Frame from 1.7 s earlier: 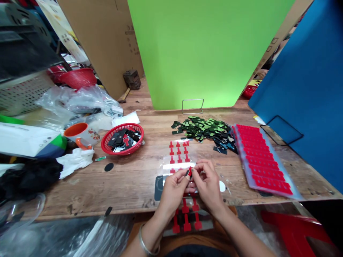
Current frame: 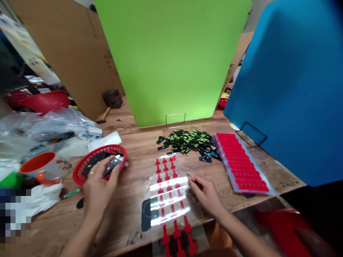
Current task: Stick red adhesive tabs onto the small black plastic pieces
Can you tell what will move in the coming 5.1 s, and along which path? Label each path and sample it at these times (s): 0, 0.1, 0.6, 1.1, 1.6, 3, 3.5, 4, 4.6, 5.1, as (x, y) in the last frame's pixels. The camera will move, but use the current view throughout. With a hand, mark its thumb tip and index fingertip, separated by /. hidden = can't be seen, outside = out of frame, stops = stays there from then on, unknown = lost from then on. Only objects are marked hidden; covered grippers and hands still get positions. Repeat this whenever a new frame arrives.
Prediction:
small black plastic piece: hidden hidden (204, 158) (193, 167) (174, 195) (165, 158) (166, 159) (166, 159) (173, 188) (174, 188)
red adhesive tab: hidden hidden hidden hidden hidden hidden (173, 159) (181, 157) (178, 184) (177, 186)
right hand: (193, 182)/(190, 186) (201, 171)/(198, 173) (208, 161)/(205, 159) (197, 170)/(196, 172) (184, 189)/(181, 184) (177, 154)/(175, 154) (175, 156)/(173, 157) (182, 158)/(183, 158) (178, 185)/(181, 182) (178, 187)/(180, 185)

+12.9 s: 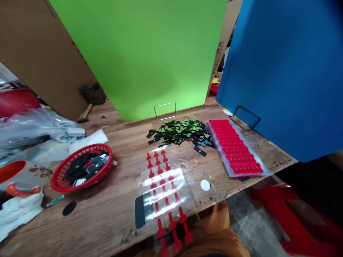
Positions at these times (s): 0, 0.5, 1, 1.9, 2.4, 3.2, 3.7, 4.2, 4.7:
small black plastic piece: (200, 151) (200, 151) (200, 151) (200, 152) (172, 177) (169, 181) (168, 189) (173, 191) (170, 194)

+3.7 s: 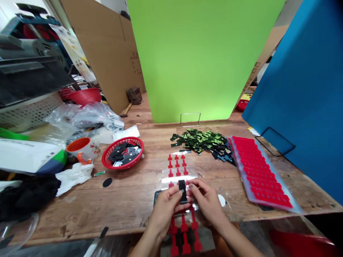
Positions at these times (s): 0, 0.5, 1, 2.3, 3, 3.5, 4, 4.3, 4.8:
small black plastic piece: (183, 191) (187, 194) (184, 197) hidden (130, 204) (163, 201) (163, 195) (176, 198) (176, 198)
clear sheet of red adhesive tabs: (180, 193) (180, 193) (180, 193) (179, 207) (173, 164) (177, 182) (175, 178) stops
left hand: (186, 191)/(190, 187) (188, 193)/(191, 191) (187, 193)/(187, 193) unknown
right hand: (191, 187)/(187, 184) (194, 185)/(189, 187) (188, 184)/(188, 190) (170, 202)/(156, 205) (186, 164)/(183, 165) (193, 182)/(189, 181) (193, 201)/(190, 204) (193, 200)/(189, 200) (195, 204)/(191, 203)

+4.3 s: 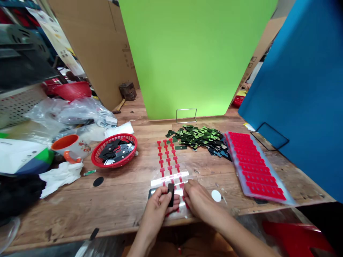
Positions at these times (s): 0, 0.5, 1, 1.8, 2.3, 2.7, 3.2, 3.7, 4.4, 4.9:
red adhesive tab: hidden (185, 199) (182, 198) (176, 193) (176, 192) (176, 192) (176, 192) (176, 193) (176, 191) (171, 187)
left hand: (174, 192)/(171, 193) (179, 193)/(174, 192) (180, 198)/(179, 190) (179, 200)/(180, 189) (179, 199)/(180, 188) (179, 195)/(180, 189) (180, 195)/(180, 191) (180, 196)/(181, 191) (179, 199)/(181, 194) (170, 193)/(173, 187)
right hand: (188, 197)/(185, 197) (191, 200)/(187, 200) (184, 199)/(187, 197) (177, 195)/(178, 194) (177, 195)/(178, 194) (177, 195)/(178, 195) (181, 189)/(180, 192) (181, 189)/(180, 192) (177, 191)/(178, 195) (184, 177)/(185, 190)

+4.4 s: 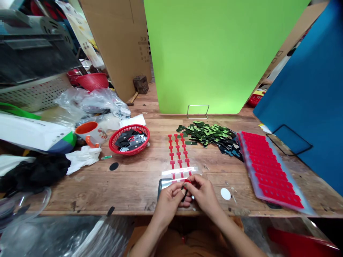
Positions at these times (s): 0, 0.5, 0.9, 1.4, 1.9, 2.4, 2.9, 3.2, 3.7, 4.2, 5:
small black plastic piece: (185, 190) (181, 185) (124, 135) hidden hidden hidden hidden hidden hidden hidden hidden
small black plastic piece: (191, 143) (191, 143) (191, 143) (192, 144) (196, 164) (187, 186) (182, 188) (172, 192) (156, 180) (157, 180) (167, 175)
red adhesive tab: hidden hidden (173, 195) (172, 198) (171, 200) hidden hidden hidden hidden hidden (170, 203)
left hand: (190, 190)/(191, 186) (181, 183)/(183, 179) (129, 133)/(127, 127) (183, 189)/(185, 174) (178, 176)/(181, 173) (186, 189)/(185, 188) (179, 184)/(181, 185) (174, 183)/(175, 186) (154, 181)/(158, 179) (154, 181)/(157, 181) (170, 172)/(167, 174)
right hand: (187, 182)/(187, 186) (195, 171)/(194, 183) (204, 153)/(201, 155) (198, 147)/(196, 146) (202, 166)/(201, 167) (192, 180)/(190, 177) (186, 192)/(189, 194) (189, 189)/(189, 190) (168, 190)/(160, 176) (169, 186)/(161, 174) (173, 196)/(170, 193)

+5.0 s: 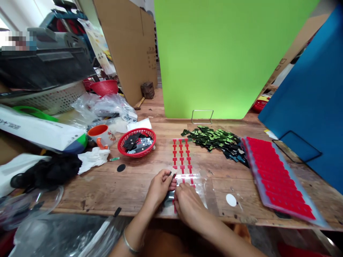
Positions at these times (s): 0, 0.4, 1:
red adhesive tab: (175, 206) (175, 203) (187, 200)
right hand: (178, 199)/(175, 196) (178, 201)/(174, 203) (193, 201)/(196, 200)

